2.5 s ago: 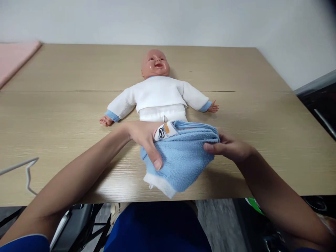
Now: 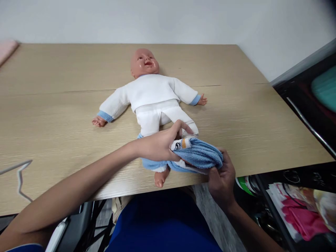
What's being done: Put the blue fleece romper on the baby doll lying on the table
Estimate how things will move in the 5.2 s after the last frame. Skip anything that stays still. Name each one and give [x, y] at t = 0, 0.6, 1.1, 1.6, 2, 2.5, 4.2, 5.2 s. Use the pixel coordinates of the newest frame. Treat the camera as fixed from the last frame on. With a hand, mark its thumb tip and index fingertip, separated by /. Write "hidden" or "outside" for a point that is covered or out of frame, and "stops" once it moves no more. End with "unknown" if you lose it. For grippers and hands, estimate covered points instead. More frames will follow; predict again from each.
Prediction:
blue fleece romper: [194, 154] [193, 150] [189, 144] [187, 143] [183, 140] [172, 144] [161, 118] [166, 121]
left hand: [182, 160]/[190, 136] [178, 160]/[182, 136] [180, 152]/[185, 133] [179, 156]/[186, 138] [182, 155]/[186, 144] [158, 150]/[154, 141] [135, 115]/[140, 107] [140, 113]/[142, 120]
right hand: [204, 162]/[206, 155] [199, 156]/[203, 150] [195, 149]/[199, 144] [194, 153]/[199, 140] [198, 150]/[191, 137] [188, 136]/[186, 132] [179, 108]/[175, 106] unknown

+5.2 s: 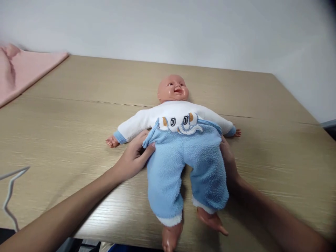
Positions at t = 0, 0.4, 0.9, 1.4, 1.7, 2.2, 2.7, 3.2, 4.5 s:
blue fleece romper: [185, 155] [184, 152] [180, 151] [181, 152] [181, 149] [179, 145] [180, 145] [174, 150] [176, 151]
baby doll: [182, 137] [181, 135] [178, 135] [179, 135] [179, 135] [183, 135] [177, 130] [177, 136] [177, 135]
left hand: [157, 142]/[157, 146] [153, 132]/[151, 137] [151, 125]/[148, 132] [160, 111]/[153, 116] [144, 119]/[144, 122] [137, 120]/[139, 124] [141, 145]/[142, 144] [127, 138]/[126, 131] [155, 106]/[154, 111]

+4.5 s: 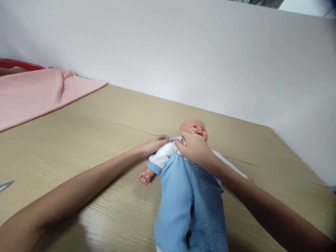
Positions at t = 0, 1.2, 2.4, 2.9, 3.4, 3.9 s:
blue fleece romper: [190, 190] [196, 190] [194, 195] [193, 192] [192, 197] [190, 199]
baby doll: [190, 172] [193, 172] [192, 176] [192, 177] [189, 181] [189, 183]
left hand: [176, 142]/[171, 144] [175, 142]/[176, 143] [163, 158]/[165, 148] [164, 157]/[166, 141] [216, 174]/[214, 165] [227, 175]/[234, 182]
right hand: [177, 140]/[180, 145] [183, 138]/[182, 135] [171, 140]/[172, 143] [200, 143]/[199, 142] [230, 186]/[231, 167] [250, 179]/[261, 165]

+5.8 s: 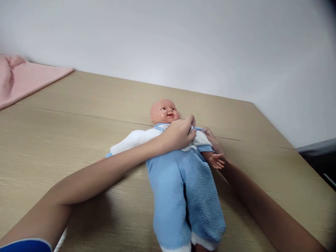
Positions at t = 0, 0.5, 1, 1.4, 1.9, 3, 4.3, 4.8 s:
blue fleece romper: [183, 176] [182, 175] [179, 174] [177, 175] [177, 174] [180, 172] [179, 167] [185, 167]
baby doll: [177, 157] [177, 156] [174, 156] [173, 157] [171, 154] [174, 155] [172, 153] [180, 158]
left hand: [194, 131]/[195, 126] [188, 128]/[194, 126] [183, 129]/[186, 127] [184, 129]/[184, 128] [186, 130]/[184, 128] [143, 152]/[145, 152] [201, 144]/[202, 133] [237, 134]/[236, 122]

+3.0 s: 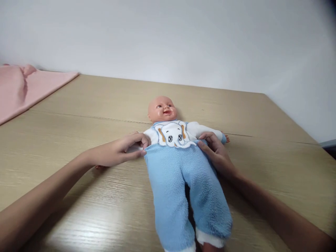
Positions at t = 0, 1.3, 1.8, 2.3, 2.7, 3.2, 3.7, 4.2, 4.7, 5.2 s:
blue fleece romper: [184, 172] [183, 166] [186, 167] [174, 166] [166, 166] [155, 162] [137, 164] [135, 168] [130, 171] [135, 168]
baby doll: [177, 154] [176, 152] [183, 157] [176, 148] [170, 141] [157, 139] [148, 139] stops
left hand: [145, 151]/[147, 151] [206, 141]/[207, 129] [246, 130]/[243, 117] unknown
right hand: [197, 141]/[199, 141] [222, 151]/[231, 146] [228, 177]/[232, 168] [232, 141]/[231, 144] [221, 143]/[219, 144] [172, 141]/[182, 126] [165, 129]/[165, 132] [165, 133]/[167, 135] [154, 142]/[157, 139] [160, 131]/[169, 139]

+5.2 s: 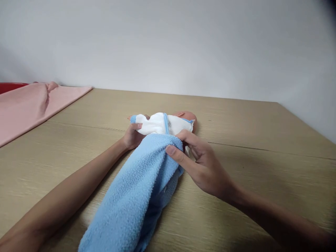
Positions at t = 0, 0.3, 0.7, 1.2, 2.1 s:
right hand: [166, 147]/[175, 155] [168, 144]/[176, 156] [168, 181]/[178, 175] [188, 177]/[189, 175] [182, 164]/[193, 159]

